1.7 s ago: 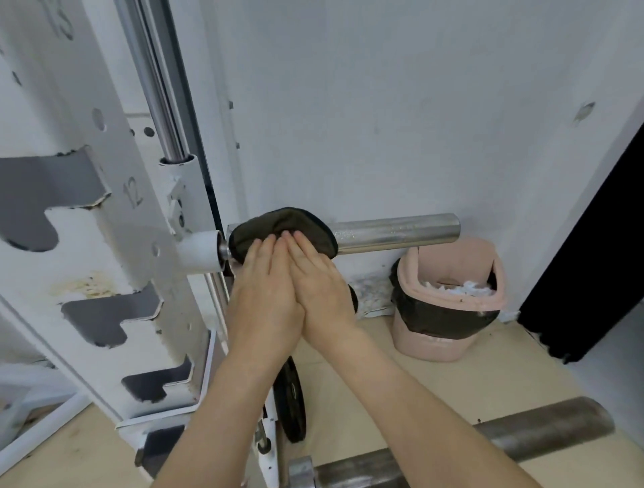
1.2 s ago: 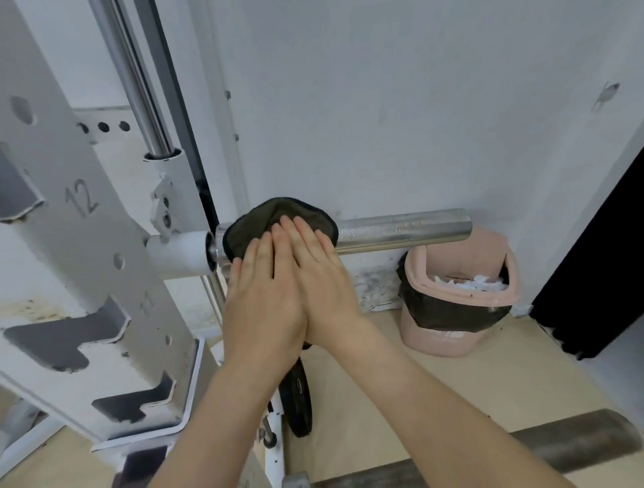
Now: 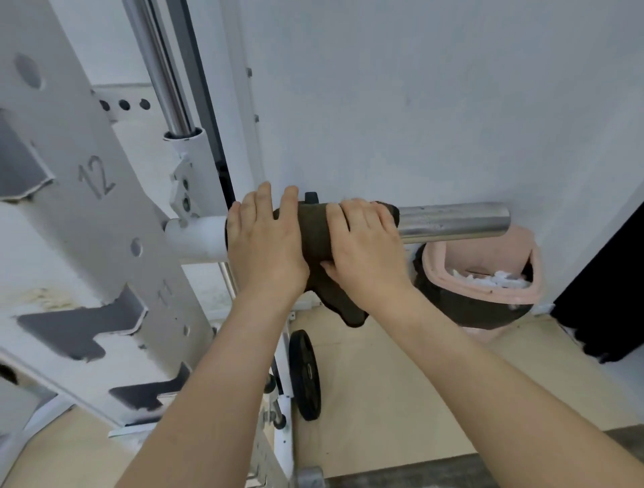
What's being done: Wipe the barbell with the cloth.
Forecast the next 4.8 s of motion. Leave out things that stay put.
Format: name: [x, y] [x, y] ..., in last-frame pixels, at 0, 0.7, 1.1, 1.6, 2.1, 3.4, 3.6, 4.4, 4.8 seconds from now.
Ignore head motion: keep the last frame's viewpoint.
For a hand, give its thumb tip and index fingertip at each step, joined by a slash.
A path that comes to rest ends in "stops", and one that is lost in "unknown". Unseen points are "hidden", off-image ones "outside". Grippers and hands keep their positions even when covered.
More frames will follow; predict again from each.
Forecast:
dark olive and brown cloth: [315, 241] [321, 244] [393, 236] [421, 237] [410, 228] [415, 258] [417, 226] [290, 230] [281, 251]
left hand: [295, 253]/[292, 185] [292, 242]/[293, 210] [286, 243]/[290, 217] [297, 245]/[297, 223] [322, 242]/[330, 218] [414, 262]/[417, 191] [401, 238]/[398, 215] [287, 255]/[261, 199] [288, 297]/[257, 230]
right hand: [338, 256]/[342, 216] [333, 250]/[334, 208] [394, 243]/[413, 213] [421, 249]/[439, 218] [428, 237]/[438, 210] [460, 231]/[429, 213] [482, 190]/[461, 195] [323, 213]/[304, 188] [245, 196]/[257, 219]

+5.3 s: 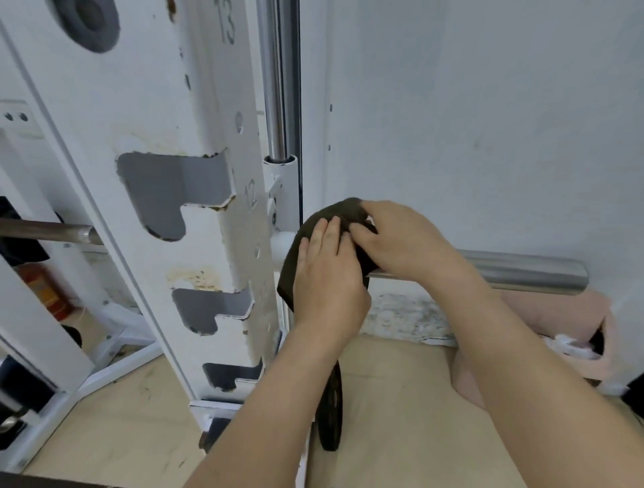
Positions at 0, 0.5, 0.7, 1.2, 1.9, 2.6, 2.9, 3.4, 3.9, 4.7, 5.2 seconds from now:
dark olive and brown cloth: [330, 223] [317, 262] [323, 264] [329, 235] [481, 269] [450, 267] [540, 275] [473, 270] [433, 264] [408, 265] [532, 274]
left hand: [348, 269]/[348, 220] [350, 307]/[339, 275] [355, 344]/[356, 318] [358, 277]/[353, 208] [357, 291]/[374, 223] [360, 275]/[366, 267] [358, 279]/[366, 269] [360, 279]/[367, 268] [385, 271]/[388, 262] [340, 295]/[337, 234] [346, 301]/[348, 239]
right hand: [350, 222]/[363, 237] [306, 233]/[322, 235] [301, 275]/[322, 230] [351, 232]/[353, 238] [470, 288]/[489, 261] [436, 290]/[457, 253] [524, 289]/[551, 274] [463, 290]/[481, 267] [429, 279]/[435, 256] [392, 283]/[420, 257] [520, 295]/[545, 249]

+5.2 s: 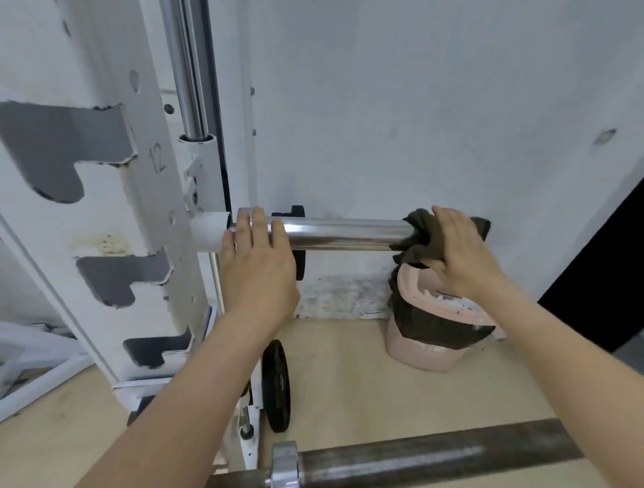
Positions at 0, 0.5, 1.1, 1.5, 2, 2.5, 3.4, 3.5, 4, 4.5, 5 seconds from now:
dark olive and brown cloth: [431, 236] [330, 227] [314, 248] [322, 260] [365, 212] [398, 213] hidden hidden hidden outside hidden
left hand: [274, 272]/[272, 214] [290, 252]/[275, 222] [287, 247]/[277, 215] [290, 252]/[289, 214] [270, 263]/[266, 216] [268, 274]/[270, 229] unknown
right hand: [423, 255]/[439, 215] [298, 215]/[285, 227] [277, 256]/[266, 244] [298, 271]/[289, 256] [379, 242]/[367, 222] [401, 251]/[396, 227] unknown

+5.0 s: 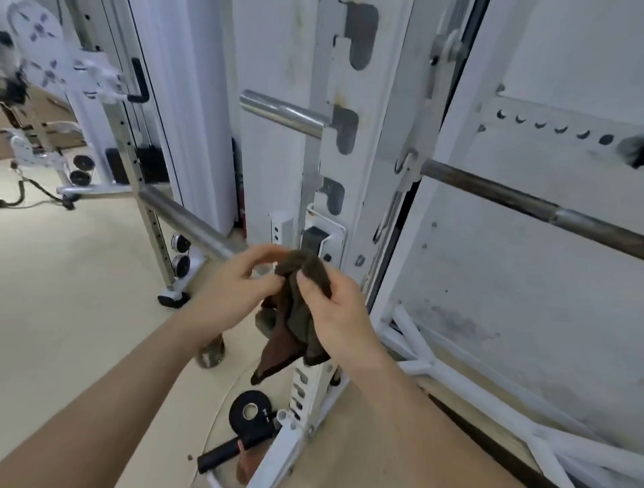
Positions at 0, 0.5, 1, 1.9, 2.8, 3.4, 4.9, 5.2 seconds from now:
dark olive and brown cloth: [294, 307] [244, 177] [316, 98] [323, 115] [354, 146] [317, 128] [250, 95] [312, 128]
left hand: [284, 279]/[298, 257] [247, 105]/[254, 145] [322, 141]/[334, 131] [330, 113]/[332, 128] [373, 115]/[359, 125] [323, 111]/[318, 121] [287, 126]/[288, 116] [322, 147]/[330, 128]
right hand: [298, 271]/[281, 266] [255, 179]/[289, 141] [298, 157]/[321, 129] [352, 154]/[379, 148] [384, 143]/[372, 151] [376, 138]/[363, 145] [377, 136]/[375, 150] [375, 132]/[378, 152]

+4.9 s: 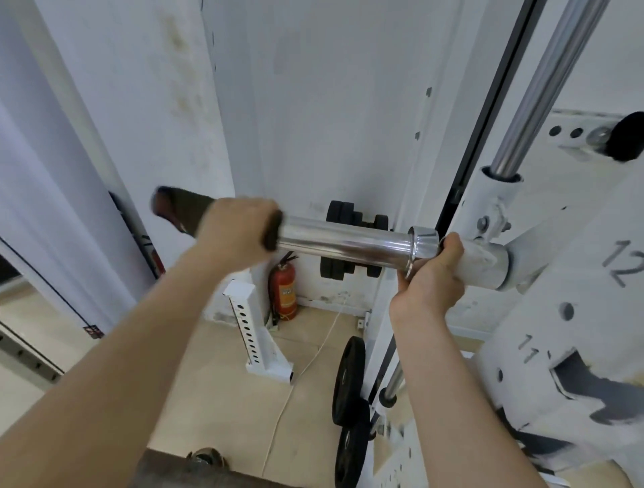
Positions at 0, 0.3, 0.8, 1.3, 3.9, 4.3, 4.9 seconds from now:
dark olive and brown cloth: [201, 213] [325, 237] [197, 230] [305, 270] hidden [365, 257] [313, 206]
left hand: [281, 241]/[275, 224] [354, 262]/[355, 231] [191, 206]/[196, 201] [283, 240]/[293, 245] unknown
right hand: [443, 236]/[437, 249] [443, 234]/[434, 246] [445, 232]/[435, 245] [445, 233]/[442, 246] [397, 275]/[412, 224] [380, 286]/[384, 233] [314, 197]/[321, 218]

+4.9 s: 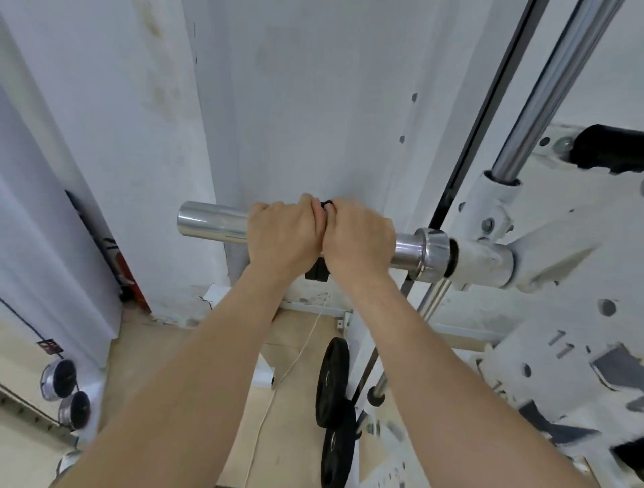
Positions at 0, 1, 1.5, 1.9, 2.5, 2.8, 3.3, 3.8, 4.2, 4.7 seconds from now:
dark olive and brown cloth: [322, 207] [174, 221] [225, 248] [301, 316] [325, 234] [363, 279] [355, 270] [396, 249] [422, 239] [229, 202]
left hand: [310, 203]/[302, 223] [191, 244]/[189, 218] [235, 257]/[251, 266] [276, 254]/[298, 266] [214, 192]/[216, 223] [216, 191]/[212, 225] [211, 204]/[215, 214] [212, 194]/[217, 209] [196, 195]/[211, 207] [190, 194]/[211, 218]
right hand: [326, 198]/[329, 219] [299, 248]/[320, 222] [300, 213]/[329, 239] [282, 252]/[274, 250] [237, 233]/[267, 221] [328, 262]/[337, 230] [322, 255]/[326, 236] [373, 268]/[384, 215] [401, 273]/[427, 214] [219, 249]/[208, 194]

